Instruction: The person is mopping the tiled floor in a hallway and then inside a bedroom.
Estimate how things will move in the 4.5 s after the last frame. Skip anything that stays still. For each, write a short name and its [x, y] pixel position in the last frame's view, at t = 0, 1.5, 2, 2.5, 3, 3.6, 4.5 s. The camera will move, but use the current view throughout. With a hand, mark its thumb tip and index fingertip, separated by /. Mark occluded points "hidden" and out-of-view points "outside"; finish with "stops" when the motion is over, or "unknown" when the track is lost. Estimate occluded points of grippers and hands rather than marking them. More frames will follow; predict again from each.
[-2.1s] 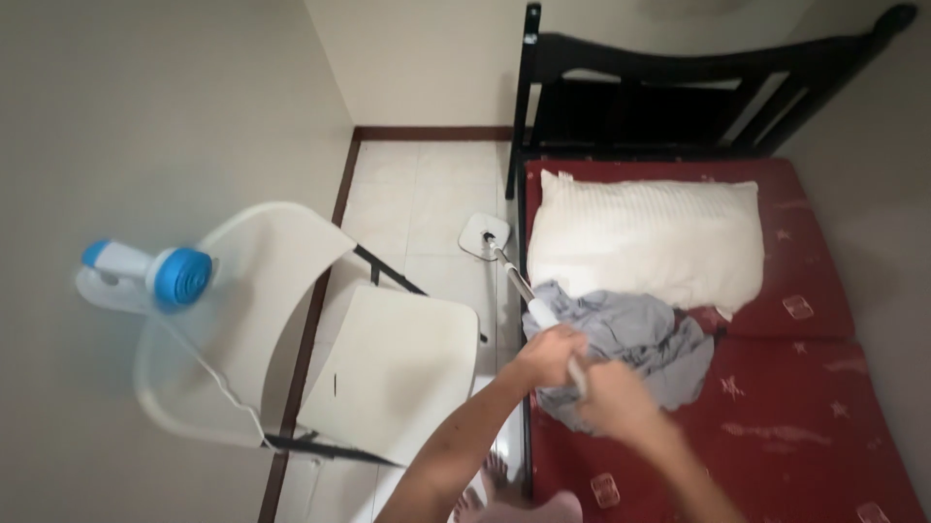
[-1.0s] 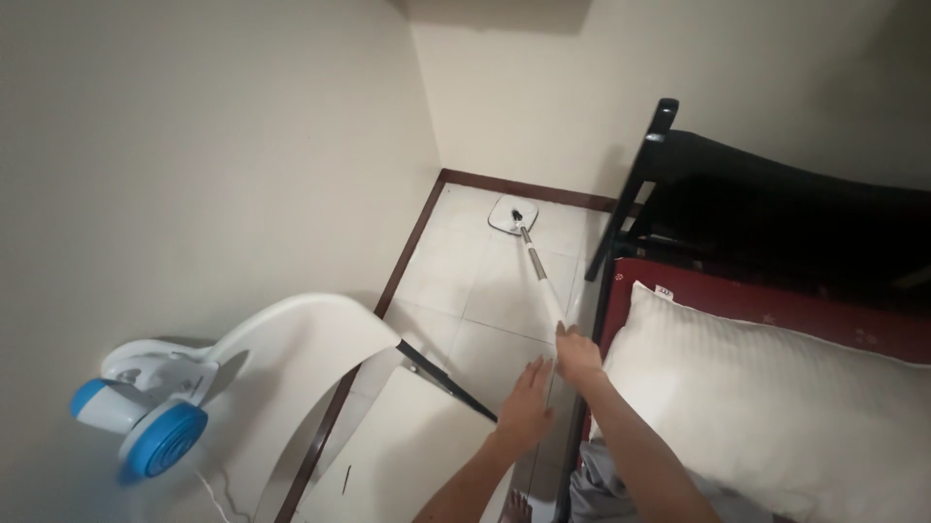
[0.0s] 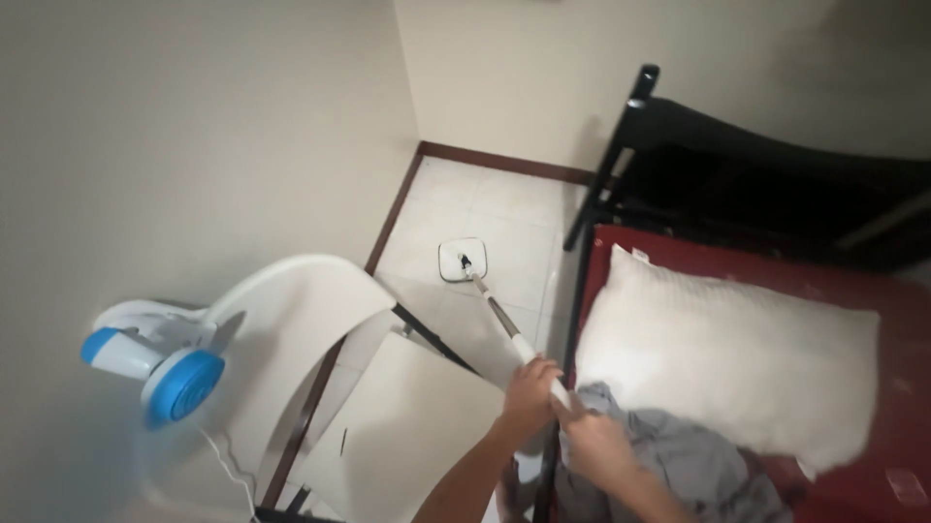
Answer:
white flat mop with long handle: [511, 328] [469, 356] [434, 294] [445, 208] [489, 290] [481, 280] [484, 250]
left hand: [556, 397]/[560, 380] [534, 414]/[524, 401] [465, 384]/[465, 352] [475, 349]/[452, 307] [533, 372]/[521, 328] [514, 362]/[506, 324] [516, 352]/[502, 296]
right hand: [576, 437]/[552, 392] [561, 466]/[535, 455] [476, 399]/[467, 373] [477, 268]/[468, 249] [542, 404]/[529, 365] [506, 366]/[500, 352] [522, 350]/[514, 307]

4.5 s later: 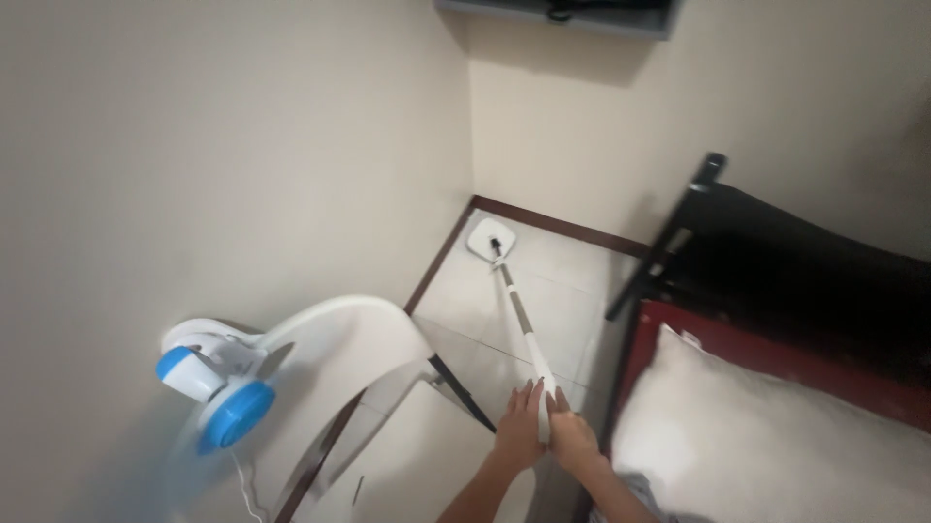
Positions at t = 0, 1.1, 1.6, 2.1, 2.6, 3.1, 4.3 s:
white flat mop with long handle: [525, 325] [525, 326] [526, 294] [589, 452] [539, 422] [516, 284] [554, 496]
left hand: [547, 442]/[538, 378] [546, 434]/[535, 392] [555, 397]/[535, 361] outside outside [537, 382]/[541, 362] outside
right hand: [553, 440]/[549, 390] [547, 417]/[542, 411] [558, 392]/[553, 380] outside [580, 494]/[579, 472] [504, 357]/[499, 332] outside/[555, 519]

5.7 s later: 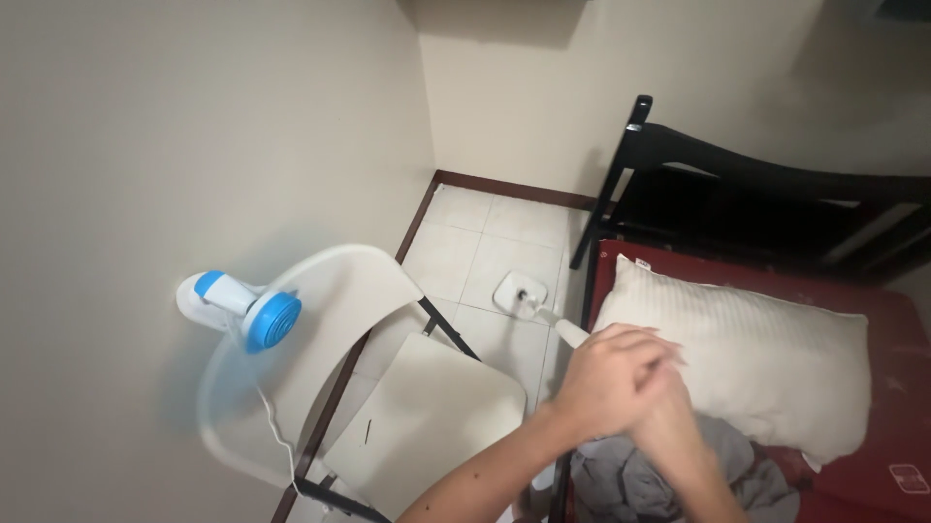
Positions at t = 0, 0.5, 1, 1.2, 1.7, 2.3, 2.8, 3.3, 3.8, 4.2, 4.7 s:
white flat mop with long handle: [560, 325] [534, 293] [532, 222] [538, 227] [560, 311] [557, 292] [562, 217] [573, 272] [577, 330] [556, 267] [538, 227]
left hand: [659, 362]/[663, 358] [597, 379]/[589, 377] [569, 319]/[562, 297] [570, 315]/[564, 289] [623, 359]/[624, 340] [586, 345]/[580, 330] [580, 344]/[568, 304] [617, 347]/[620, 328] [681, 408]/[680, 395] [604, 348]/[602, 333] [562, 326]/[561, 295]
right hand: [609, 392]/[608, 382] [558, 364]/[541, 349] [541, 290]/[530, 276] [552, 307]/[541, 290] [579, 375]/[582, 360] [564, 351]/[550, 335] [550, 268]/[555, 257] [584, 347]/[577, 326] [622, 443]/[602, 426] [566, 348]/[563, 327] [544, 291]/[534, 275]

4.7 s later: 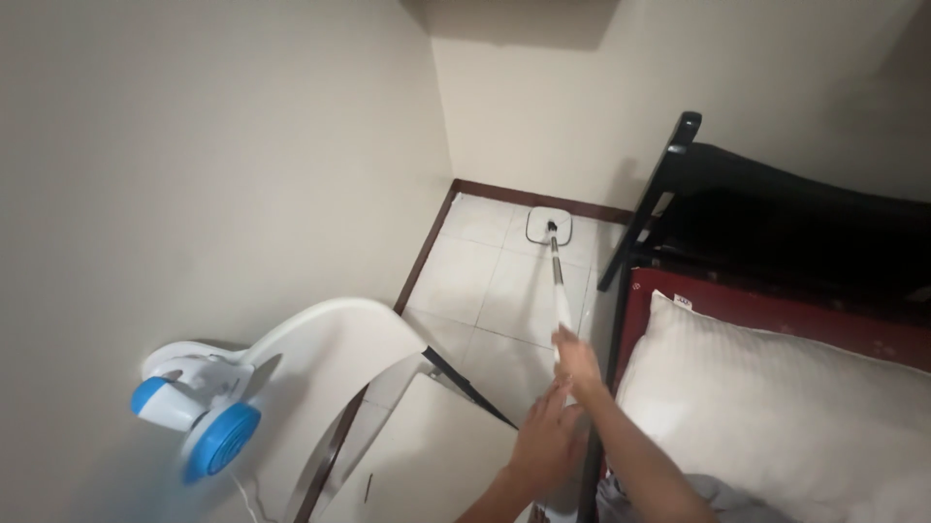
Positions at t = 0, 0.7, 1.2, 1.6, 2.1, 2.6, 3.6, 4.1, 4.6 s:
white flat mop with long handle: [559, 282] [589, 497] [572, 459] [543, 333] [542, 415] outside [525, 435] [551, 285] [567, 365]
left hand: [581, 439]/[582, 397] outside outside [614, 475]/[608, 420] outside/[655, 496] outside [557, 472]/[534, 432] [543, 418]/[526, 372] [618, 478]/[596, 410]
right hand: [564, 361]/[553, 340] outside outside [570, 424]/[572, 393] [632, 440]/[630, 419] outside outside [586, 356]/[577, 326] [639, 497]/[619, 443]

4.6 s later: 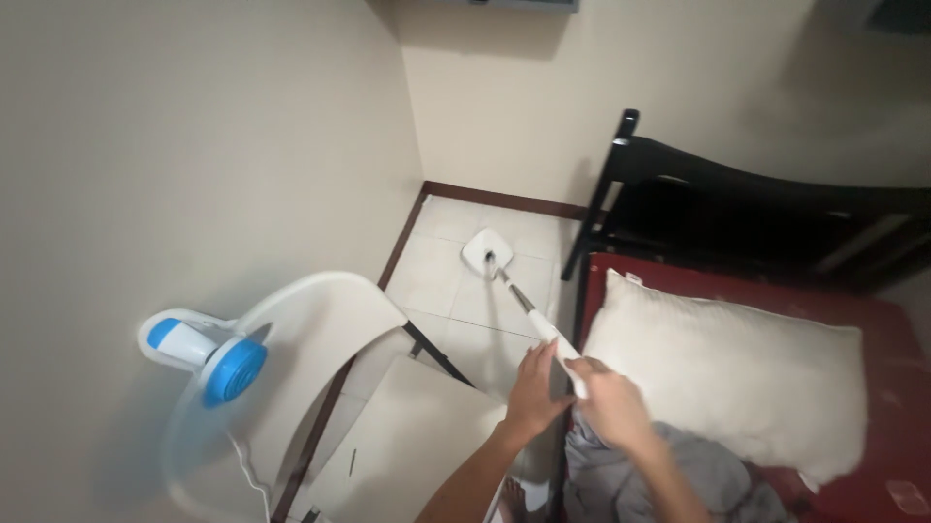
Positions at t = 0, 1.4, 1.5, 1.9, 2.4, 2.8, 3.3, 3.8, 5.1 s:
white flat mop with long handle: [527, 307] [485, 241] [484, 239] [513, 301] [557, 418] [532, 337] [524, 267] [563, 364] [547, 257]
left hand: [571, 395]/[551, 342] [508, 350]/[498, 313] [511, 352]/[501, 316] [552, 395]/[537, 342] [615, 477]/[617, 451] [550, 419]/[534, 378] [527, 377]/[513, 338] [609, 420]/[603, 389] [540, 394]/[525, 354]
right hand: [586, 400]/[569, 361] [520, 296]/[506, 285] [521, 295]/[507, 287] [564, 388]/[550, 369] outside/[606, 491] [549, 431]/[534, 412] [542, 329]/[537, 317] [617, 462]/[605, 444] [565, 318]/[562, 306]

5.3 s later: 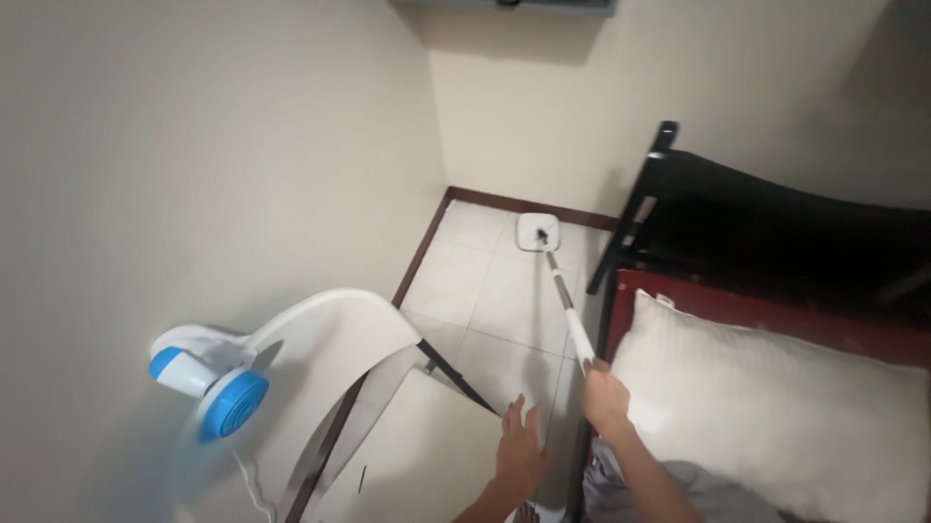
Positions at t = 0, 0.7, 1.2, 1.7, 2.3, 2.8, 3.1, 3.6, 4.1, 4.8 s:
white flat mop with long handle: [567, 304] outside outside outside outside outside outside outside outside outside
left hand: [546, 454]/[537, 405] outside outside outside outside outside outside outside outside outside
right hand: [588, 381]/[587, 362] outside unknown

